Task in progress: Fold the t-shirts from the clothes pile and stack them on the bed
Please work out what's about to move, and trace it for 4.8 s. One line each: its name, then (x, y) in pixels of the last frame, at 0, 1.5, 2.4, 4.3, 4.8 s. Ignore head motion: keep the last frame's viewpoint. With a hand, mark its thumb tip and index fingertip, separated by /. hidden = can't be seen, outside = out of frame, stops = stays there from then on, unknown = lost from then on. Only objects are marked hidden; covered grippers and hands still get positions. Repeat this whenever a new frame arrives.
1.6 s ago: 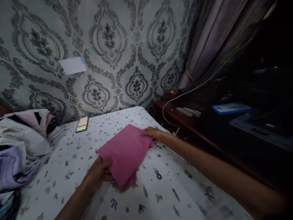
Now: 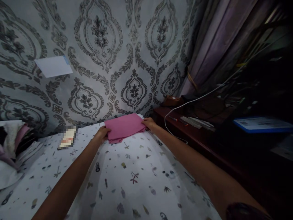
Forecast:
left hand: (113, 128)/(111, 126) (111, 127)/(109, 122) (116, 129)/(114, 124) outside unknown
right hand: (140, 122)/(141, 123) (143, 120)/(142, 117) (139, 122)/(138, 119) outside/(91, 207) outside/(92, 207)

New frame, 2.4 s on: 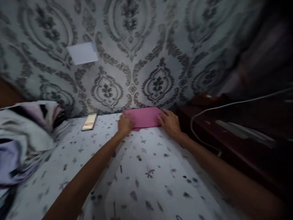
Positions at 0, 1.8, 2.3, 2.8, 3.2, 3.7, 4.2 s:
lavender Adidas t-shirt: (8, 161) (8, 161) (8, 161) (8, 161) outside outside outside
left hand: (133, 122)/(132, 116) outside unknown
right hand: (159, 118)/(157, 115) (110, 202)/(106, 186) (107, 207)/(107, 186) (107, 207)/(106, 186) (106, 207)/(104, 186) (107, 208)/(107, 185) (106, 210)/(107, 186)

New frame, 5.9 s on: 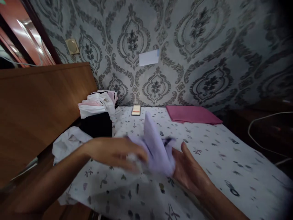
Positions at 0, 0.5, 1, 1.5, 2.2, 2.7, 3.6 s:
lavender Adidas t-shirt: (156, 150) (153, 164) (148, 168) (156, 149) (155, 159) (154, 167) (150, 150)
left hand: (136, 151)/(139, 150) (90, 124)/(90, 126) (140, 158)/(137, 154) unknown
right hand: (172, 142)/(153, 142) (169, 155)/(161, 153) (149, 159)/(146, 165) (215, 153)/(220, 159) (176, 151)/(170, 146) (198, 184)/(187, 179) (179, 111)/(184, 112)

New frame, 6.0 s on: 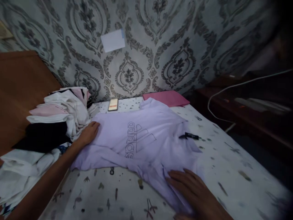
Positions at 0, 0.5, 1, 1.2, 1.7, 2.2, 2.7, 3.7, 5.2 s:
lavender Adidas t-shirt: (140, 139) (135, 144) (134, 149) (133, 147) (142, 150) (140, 150) (136, 147) (133, 153) (131, 154)
left hand: (97, 128)/(99, 125) (89, 168)/(96, 160) (105, 191)/(115, 186) (147, 159)/(150, 161) (183, 119)/(185, 122) (188, 125)/(198, 127) (196, 127)/(201, 129) outside (70, 188)/(71, 189)
right hand: (175, 205)/(166, 178) (189, 206)/(170, 188) (208, 198)/(198, 192) (204, 164)/(206, 162) (213, 161)/(216, 159) (219, 160)/(217, 153) (220, 159)/(220, 152) outside unknown

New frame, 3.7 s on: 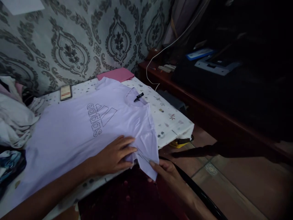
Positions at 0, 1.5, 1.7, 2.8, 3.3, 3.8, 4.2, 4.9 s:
lavender Adidas t-shirt: (94, 125) (94, 123) (96, 122) (95, 119) (97, 118) (99, 124) stops
left hand: (132, 164)/(138, 150) (31, 183)/(33, 184) (25, 181)/(18, 189) (20, 167)/(23, 159) (16, 162)/(28, 154) (65, 125)/(68, 117) (56, 125)/(53, 121) (64, 114)/(60, 111)

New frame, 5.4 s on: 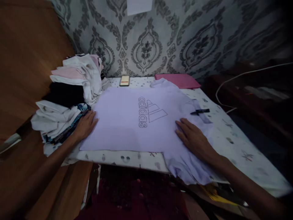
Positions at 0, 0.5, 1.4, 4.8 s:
lavender Adidas t-shirt: (147, 117) (147, 117) (145, 120) (148, 128)
left hand: (97, 120)/(96, 113) (94, 147)/(96, 138) (138, 153)/(150, 143) (159, 103)/(163, 104)
right hand: (176, 132)/(174, 123) (189, 166)/(181, 151) (189, 157)/(184, 162) unknown

